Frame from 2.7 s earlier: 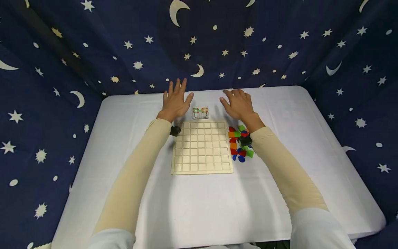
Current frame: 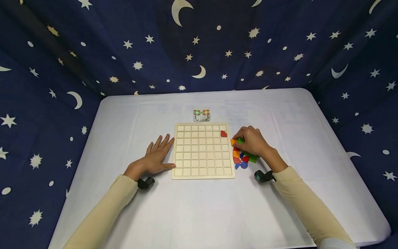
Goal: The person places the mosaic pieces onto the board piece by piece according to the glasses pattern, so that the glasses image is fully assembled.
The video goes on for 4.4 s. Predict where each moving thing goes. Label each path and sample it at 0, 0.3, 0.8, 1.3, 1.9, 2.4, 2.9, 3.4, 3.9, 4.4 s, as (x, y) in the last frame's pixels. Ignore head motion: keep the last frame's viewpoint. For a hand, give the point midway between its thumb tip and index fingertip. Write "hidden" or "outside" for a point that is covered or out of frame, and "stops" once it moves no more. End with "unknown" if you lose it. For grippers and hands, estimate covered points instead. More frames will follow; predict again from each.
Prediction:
orange square tile: (234, 142) (234, 140) (221, 131) (216, 134) stops
red quarter-circle tile: (236, 149) (236, 149) (236, 149) (236, 149) (236, 149) (236, 149) (237, 149) (213, 134) (209, 135) (209, 134)
right hand: (234, 143) (234, 140) (223, 130) (216, 133) (223, 134) (230, 136) (238, 151) (214, 133) (209, 134) (223, 132)

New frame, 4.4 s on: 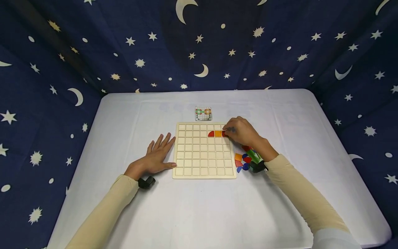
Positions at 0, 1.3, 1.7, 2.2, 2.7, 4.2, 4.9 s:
light orange square tile: hidden (253, 134) (246, 130) (211, 143) stops
red quarter-circle tile: hidden (246, 139) (246, 139) (246, 139) (246, 139) (236, 137) (211, 147)
right hand: (225, 132) (254, 136) (245, 132) (212, 145) (212, 143) (234, 139) (212, 149)

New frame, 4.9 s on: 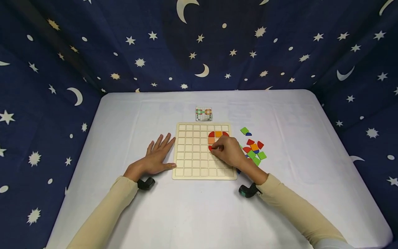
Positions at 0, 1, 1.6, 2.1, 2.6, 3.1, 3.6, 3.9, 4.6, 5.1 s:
orange square tile: (254, 147) hidden (254, 147) (251, 143) (218, 148) stops
red quarter-circle tile: (250, 142) (250, 142) (250, 142) (250, 142) (250, 142) (250, 142) (250, 142) (248, 143) (242, 142) (230, 149)
right hand: (212, 150) (253, 148) (254, 147) (250, 145) (220, 151) (228, 147) (250, 146) (248, 145) (242, 144) (230, 150)

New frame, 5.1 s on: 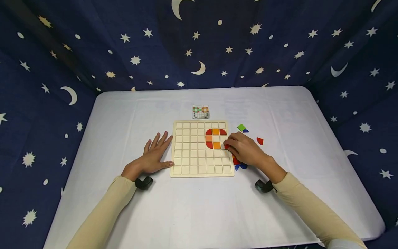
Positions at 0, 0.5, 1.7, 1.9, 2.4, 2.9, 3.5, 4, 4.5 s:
orange square tile: hidden hidden (237, 157) (238, 155) (225, 139) stops
right hand: (227, 148) (225, 148) (239, 159) (239, 156) (227, 142) (224, 140) (234, 147) (245, 160) (241, 158)

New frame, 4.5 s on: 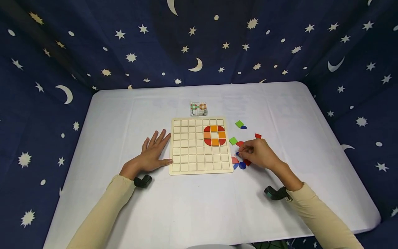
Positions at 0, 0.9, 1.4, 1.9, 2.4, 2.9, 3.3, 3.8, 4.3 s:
blue half-circle tile: (238, 153) (222, 148) stops
blue half-circle tile: (244, 127) (244, 127) (244, 127) (244, 127) (244, 127) (244, 127) (240, 129) (240, 133) (235, 143)
right hand: (239, 155) (225, 149) (225, 150) (225, 149) (236, 162) (244, 132) (243, 131) (240, 134) (235, 146)

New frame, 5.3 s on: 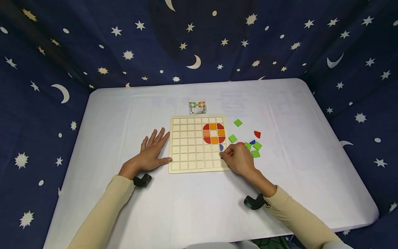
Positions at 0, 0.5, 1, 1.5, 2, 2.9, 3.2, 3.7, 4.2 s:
blue half-circle tile: (235, 164) (235, 164) (234, 169) (231, 173) (220, 164) (216, 165) stops
right hand: (224, 156) (236, 163) (237, 173) (234, 176) (220, 165) stops

